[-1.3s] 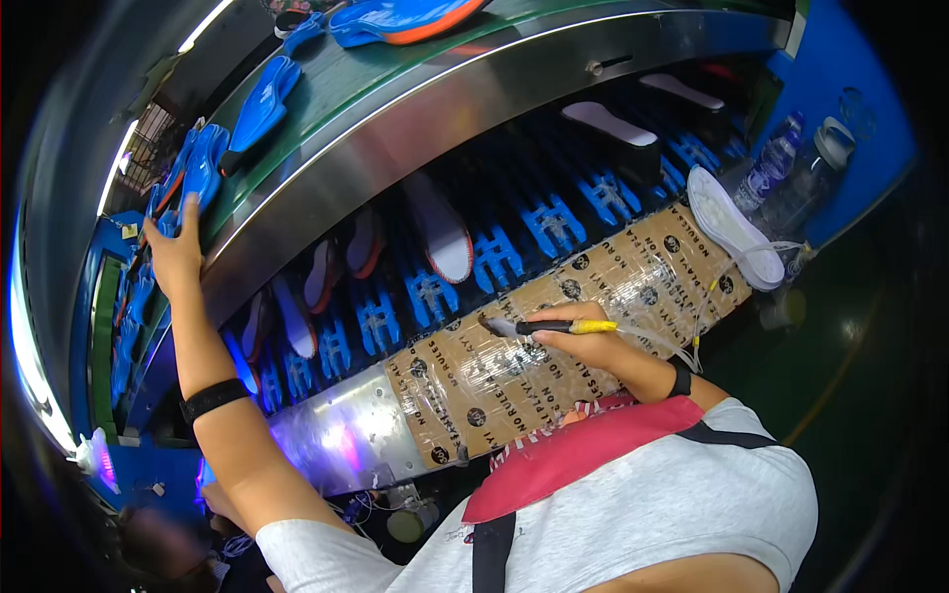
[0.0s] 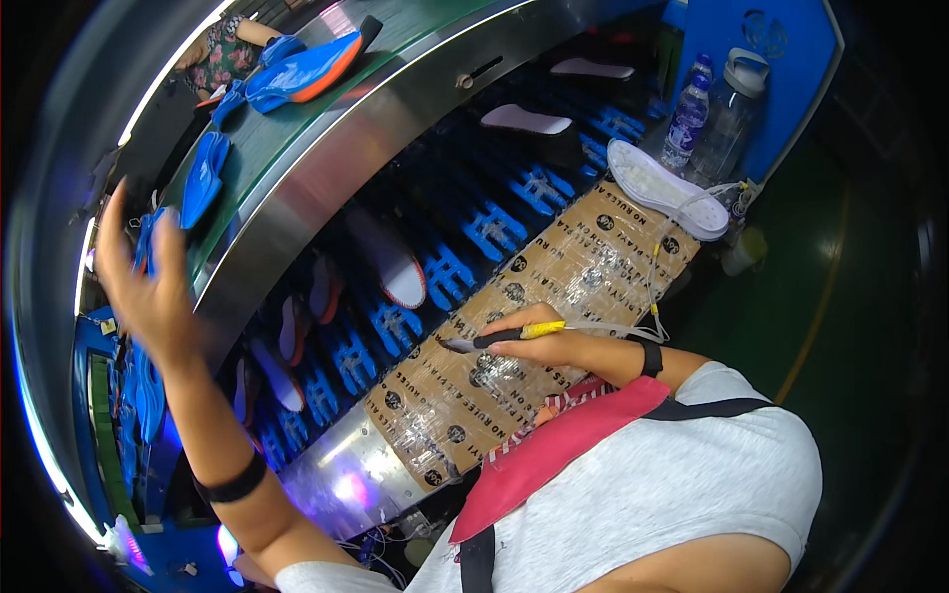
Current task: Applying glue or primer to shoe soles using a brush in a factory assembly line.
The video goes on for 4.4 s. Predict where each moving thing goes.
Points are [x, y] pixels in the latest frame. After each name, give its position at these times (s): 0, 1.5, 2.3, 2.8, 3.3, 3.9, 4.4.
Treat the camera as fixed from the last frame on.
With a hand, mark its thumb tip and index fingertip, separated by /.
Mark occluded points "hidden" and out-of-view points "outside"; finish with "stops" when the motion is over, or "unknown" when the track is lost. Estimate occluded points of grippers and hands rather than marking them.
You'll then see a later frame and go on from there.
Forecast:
glue brush with yellow and black handle: [501, 337] [561, 301] [615, 291] [639, 305] [529, 259] [452, 283] [439, 317]
blue shoe sole with orange trim: hidden [159, 242] [336, 291] [498, 354] [405, 271] [388, 263] [344, 233]
left hand: [164, 211]/[125, 181] [147, 257]/[134, 255] [326, 285]/[329, 273] [468, 360]/[525, 350] [396, 293]/[457, 268] [390, 296]/[429, 267] [356, 269]/[400, 237]
right hand: [494, 353]/[483, 337] [554, 310]/[548, 292] [606, 300]/[602, 280] [634, 313]/[631, 293] [514, 276]/[499, 250] [431, 303]/[413, 283] [423, 312]/[408, 296]

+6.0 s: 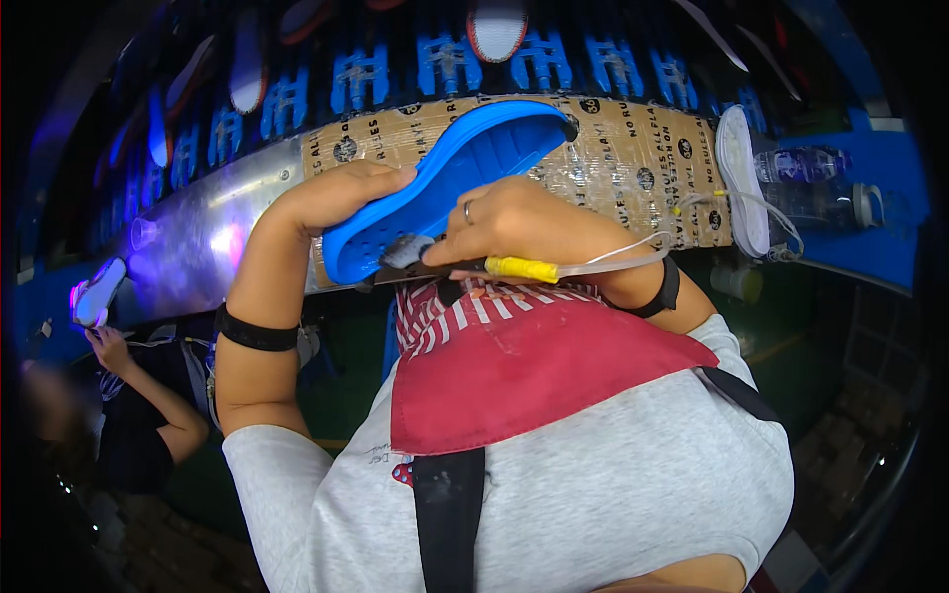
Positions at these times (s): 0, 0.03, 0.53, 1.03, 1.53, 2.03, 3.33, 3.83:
glue brush with yellow and black handle: [467, 264] [469, 268] [477, 238] [499, 201] [495, 197] [396, 249] [432, 262] [445, 297]
blue shoe sole with orange trim: [442, 185] [439, 190] [403, 206] [315, 198] [391, 212] [380, 166] [286, 160] [299, 148]
left hand: [409, 169]/[423, 193] [409, 170]/[421, 194] [363, 201]/[376, 220] [274, 245]/[330, 191] [346, 243]/[407, 209] [348, 228]/[387, 185] [259, 236]/[304, 154] [246, 262]/[317, 157]
right hand: [475, 271]/[439, 265] [473, 271]/[440, 263] [472, 263]/[447, 249] [478, 227]/[461, 198] [473, 217]/[458, 187] [391, 233]/[381, 209] [415, 298]/[394, 264] [437, 322]/[407, 296]

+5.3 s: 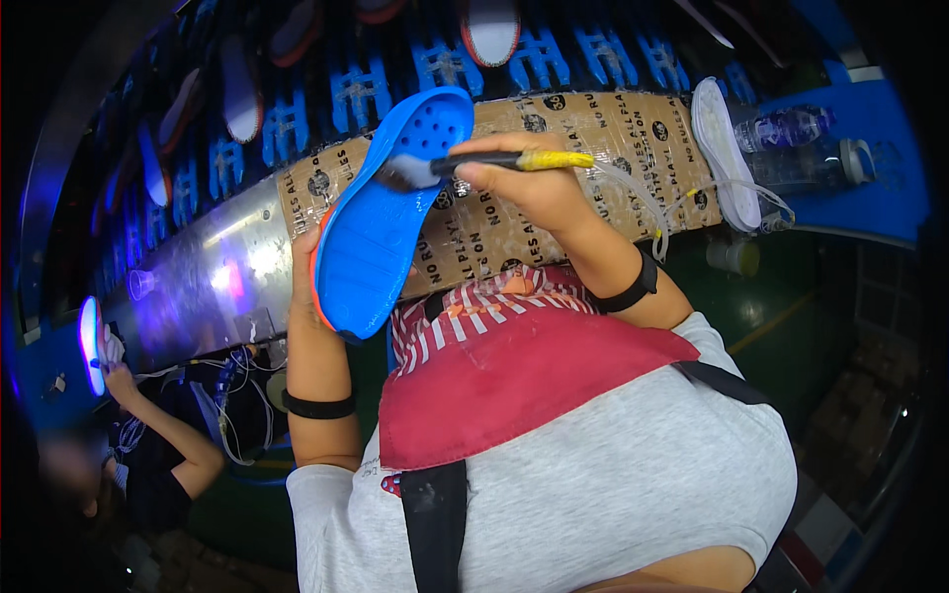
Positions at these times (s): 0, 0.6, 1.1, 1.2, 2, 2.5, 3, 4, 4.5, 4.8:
glue brush with yellow and black handle: [486, 162] [519, 158] [536, 157] [528, 162] [525, 171] [534, 159] [543, 160] [412, 235] [457, 257] [446, 278]
blue shoe sole with orange trim: [385, 212] [155, 202] hidden hidden hidden hidden hidden hidden hidden hidden
blue shoe sole with orange trim: hidden hidden hidden hidden hidden hidden [110, 160] [386, 164] [342, 172] [320, 169]
left hand: [315, 220]/[377, 200] [191, 310]/[206, 193] unknown
right hand: [456, 185]/[448, 166] [504, 173]/[497, 140] [520, 168]/[514, 141] [515, 174]/[507, 149] [513, 188]/[505, 158] [521, 176]/[512, 147] [536, 173]/[525, 149] [401, 223]/[380, 202] [433, 285]/[407, 258] [420, 285]/[401, 264]

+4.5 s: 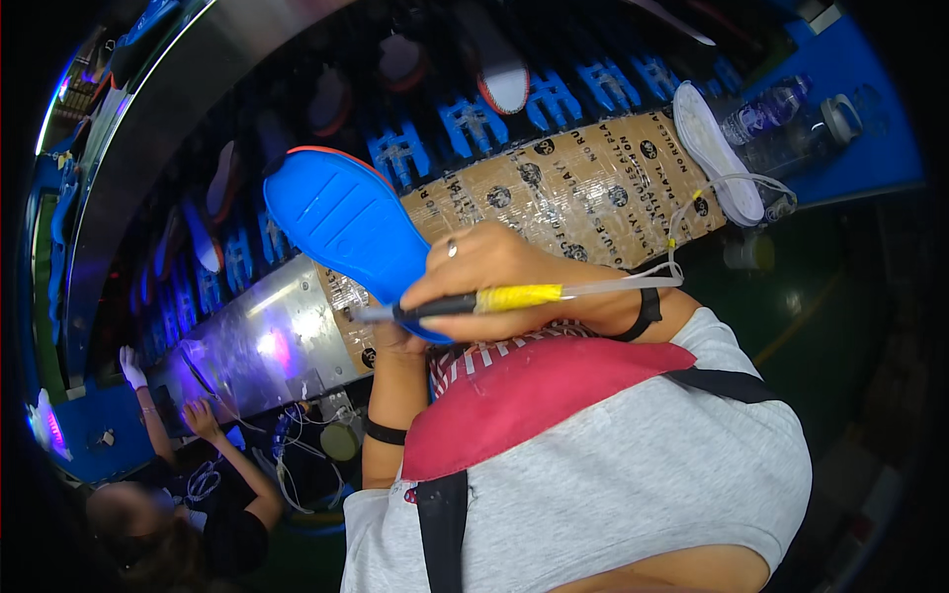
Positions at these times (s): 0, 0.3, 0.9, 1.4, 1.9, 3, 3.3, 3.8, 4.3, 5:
glue brush with yellow and black handle: [457, 304] [452, 322] [460, 318] [468, 330] [472, 327] [473, 241] [433, 260] [398, 313] [410, 325] [428, 317]
blue shoe sole with orange trim: [360, 240] [342, 240] [302, 241] [426, 233] [430, 266] [381, 285] [390, 270] [365, 247] [336, 241] [287, 244]
left hand: [377, 269]/[414, 242] [346, 274]/[389, 237] [306, 283]/[360, 234] [380, 248]/[409, 249] [394, 267]/[412, 277] [346, 318]/[392, 278] [353, 314]/[387, 269] [344, 301]/[366, 255] [316, 308]/[355, 237] [275, 322]/[303, 237]
right hand: [441, 329]/[417, 309] [432, 330]/[414, 314] [457, 346]/[431, 330] [473, 344]/[441, 339] [468, 331]/[444, 332] [461, 263]/[445, 240] [412, 283]/[400, 258] [382, 331]/[370, 314] [395, 338]/[381, 319] [418, 341]/[397, 317]

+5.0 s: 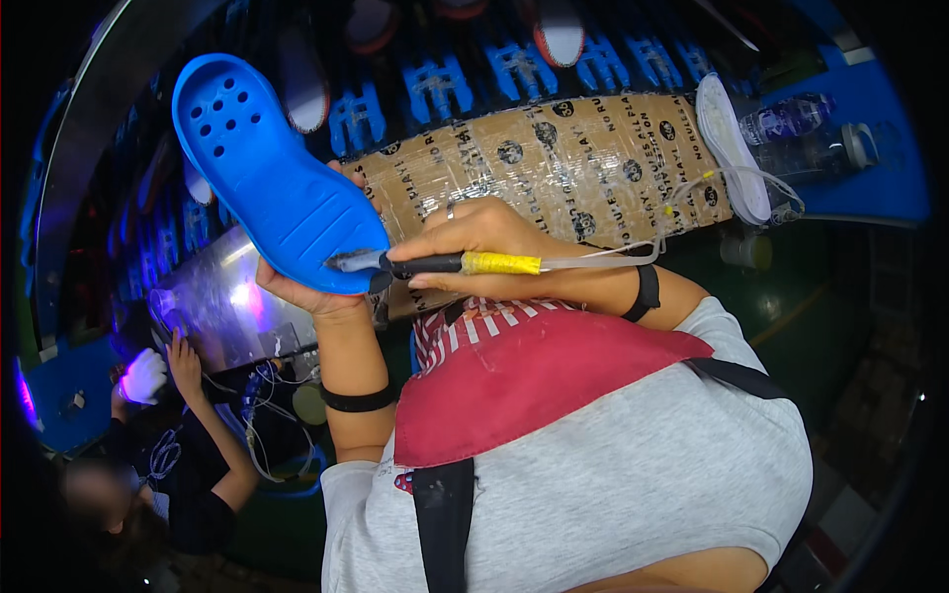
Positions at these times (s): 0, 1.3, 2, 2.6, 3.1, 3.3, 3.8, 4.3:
glue brush with yellow and black handle: [433, 264] [464, 308] [487, 152] [538, 148] [536, 155] [535, 160] [524, 180] [526, 179]
blue shoe sole with orange trim: [277, 178] [412, 217] [392, 229] hidden hidden hidden hidden hidden
left hand: [257, 260]/[297, 168] [346, 201]/[385, 202] [341, 239]/[401, 220] unknown
right hand: [419, 290]/[398, 261] [462, 315]/[433, 322] [459, 177]/[452, 154] [522, 161]/[512, 134] [521, 168]/[512, 142] [518, 174]/[508, 148] [508, 195]/[498, 169] [515, 195]/[503, 167]

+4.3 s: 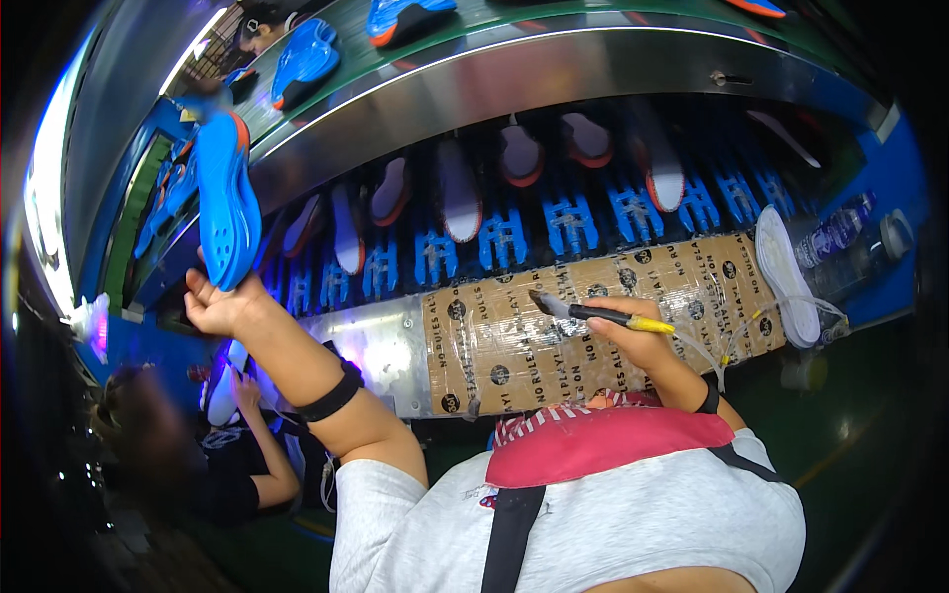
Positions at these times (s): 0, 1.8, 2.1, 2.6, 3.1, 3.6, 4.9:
glue brush with yellow and black handle: [601, 314] [540, 357] [543, 364] [537, 388] [544, 393] [550, 400] [585, 323]
blue shoe sole with orange trim: [227, 197] [473, 293] [455, 298] [432, 288] [523, 315] [523, 348] [503, 369]
left hand: [186, 296]/[191, 264] [463, 326]/[501, 306] [449, 325]/[492, 298] [417, 322]/[471, 293] [492, 314]/[512, 318] [502, 338]/[512, 349] [458, 370]/[513, 365]
right hand: [591, 326]/[586, 304] [524, 361]/[519, 343] [524, 372]/[514, 351] [527, 402]/[508, 387] [538, 403]/[517, 398] [544, 408]/[528, 401] [575, 338]/[566, 315]

